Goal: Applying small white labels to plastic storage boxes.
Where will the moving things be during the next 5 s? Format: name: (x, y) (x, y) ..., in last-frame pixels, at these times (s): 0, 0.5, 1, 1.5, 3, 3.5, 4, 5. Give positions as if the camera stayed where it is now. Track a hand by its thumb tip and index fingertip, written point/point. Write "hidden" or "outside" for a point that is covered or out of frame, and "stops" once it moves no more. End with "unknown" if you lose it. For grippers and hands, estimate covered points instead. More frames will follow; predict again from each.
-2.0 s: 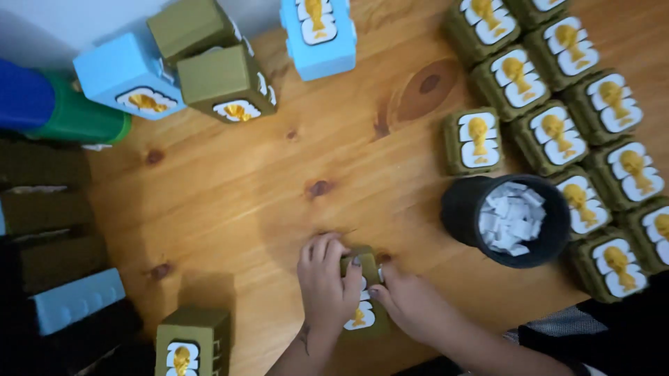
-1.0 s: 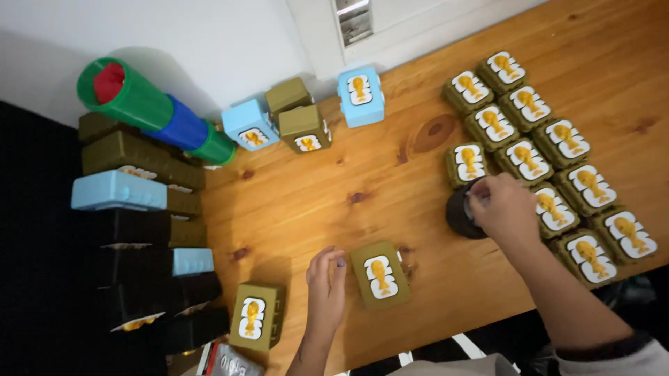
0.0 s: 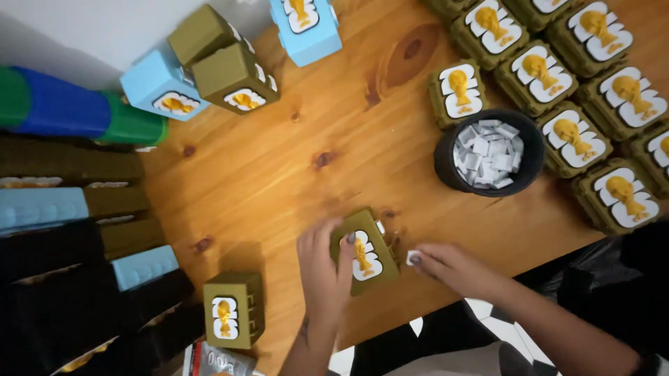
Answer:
olive plastic box with trophy emblem: (364, 251) (358, 240) (355, 232) (355, 232) (181, 24) outside stops
olive plastic box with trophy emblem: (234, 309) (234, 309) (234, 309) (234, 309) hidden hidden (242, 281) (260, 281)
small white label piece: (413, 257) (389, 246) (387, 246) (389, 254) hidden hidden hidden hidden
left hand: (353, 241)/(345, 223) (357, 227)/(345, 197) (352, 219)/(338, 193) (349, 212)/(336, 188) (136, 41)/outside (179, 176)/(137, 142) (276, 280)/(210, 261) (390, 285)/(385, 251)
right hand: (418, 259)/(424, 273) (392, 245)/(402, 256) (391, 244)/(402, 261) (392, 254)/(401, 264) (250, 32)/(254, 73) (450, 191)/(444, 167) (485, 155)/(490, 151) (399, 271)/(384, 261)

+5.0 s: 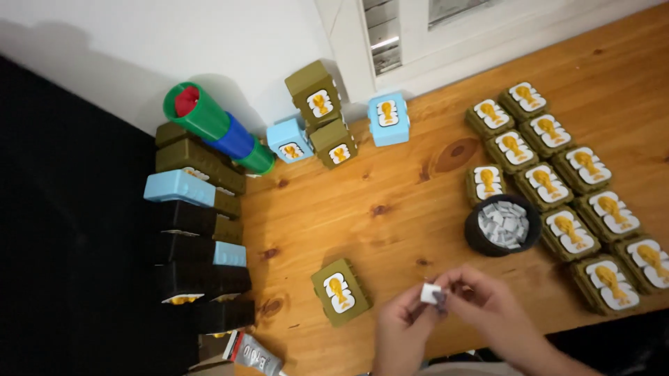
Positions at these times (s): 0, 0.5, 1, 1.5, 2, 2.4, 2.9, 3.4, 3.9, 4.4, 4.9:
olive plastic box with trophy emblem: (341, 291) (328, 302) (320, 293) (314, 291) (319, 289) (324, 288) (327, 285) (333, 285) (344, 296) (336, 291) (336, 291)
small white label piece: (430, 294) (392, 284) (357, 280) (358, 280) (346, 278) (346, 276) (347, 275) stops
small white label piece: hidden hidden hidden hidden hidden hidden hidden hidden (315, 278) (346, 301) (383, 334)
left hand: (441, 312)/(439, 287) (307, 303)/(313, 297) (307, 274)/(314, 276) (303, 275)/(311, 279) (313, 275)/(316, 276) (315, 276)/(318, 275) (318, 275)/(321, 275) (319, 274)/(321, 272) (319, 277)/(321, 274) (339, 302)/(337, 287) (354, 330)/(355, 318)
right hand: (450, 303)/(438, 293) (403, 289)/(398, 288) (371, 280)/(367, 273) (373, 283)/(371, 277) (366, 280)/(345, 272) (366, 282)/(343, 272) (367, 281)/(347, 272) (377, 297)/(363, 269) (372, 300)/(366, 268) (352, 322)/(343, 287) (390, 336)/(387, 337)

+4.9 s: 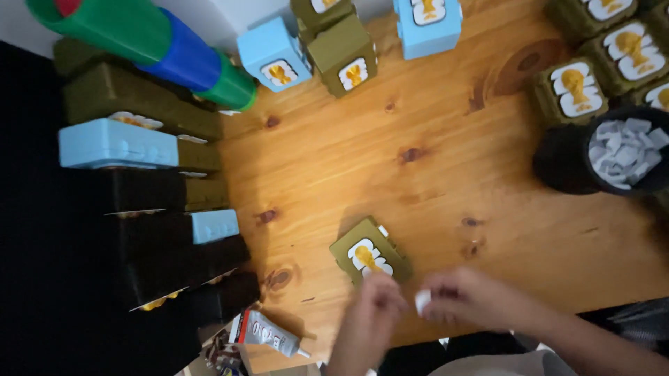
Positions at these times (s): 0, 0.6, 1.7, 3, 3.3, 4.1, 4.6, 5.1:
olive plastic box with trophy emblem: (369, 256) (376, 250) (366, 242) (364, 250) (364, 248) (367, 247) stops
small white label piece: (422, 302) (411, 258) (414, 256) (407, 268) (410, 266) (417, 276) (423, 270) (421, 271)
left hand: (388, 299)/(389, 285) (361, 246)/(352, 225) (358, 239)/(348, 223) (359, 242)/(352, 225) (358, 241)/(351, 223) (361, 240)/(355, 222) stops
right hand: (431, 305)/(427, 305) (418, 258)/(416, 262) (420, 255)/(418, 258) (415, 270)/(378, 224) (422, 284)/(380, 221) (432, 286)/(417, 272) (426, 275)/(423, 274) (423, 278)/(424, 264)

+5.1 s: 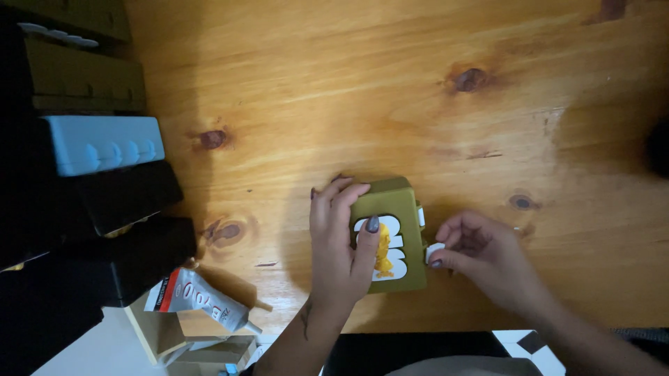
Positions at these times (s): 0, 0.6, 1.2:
right hand: (435, 261)/(440, 243) (431, 264)/(396, 182) (434, 266)/(404, 182)

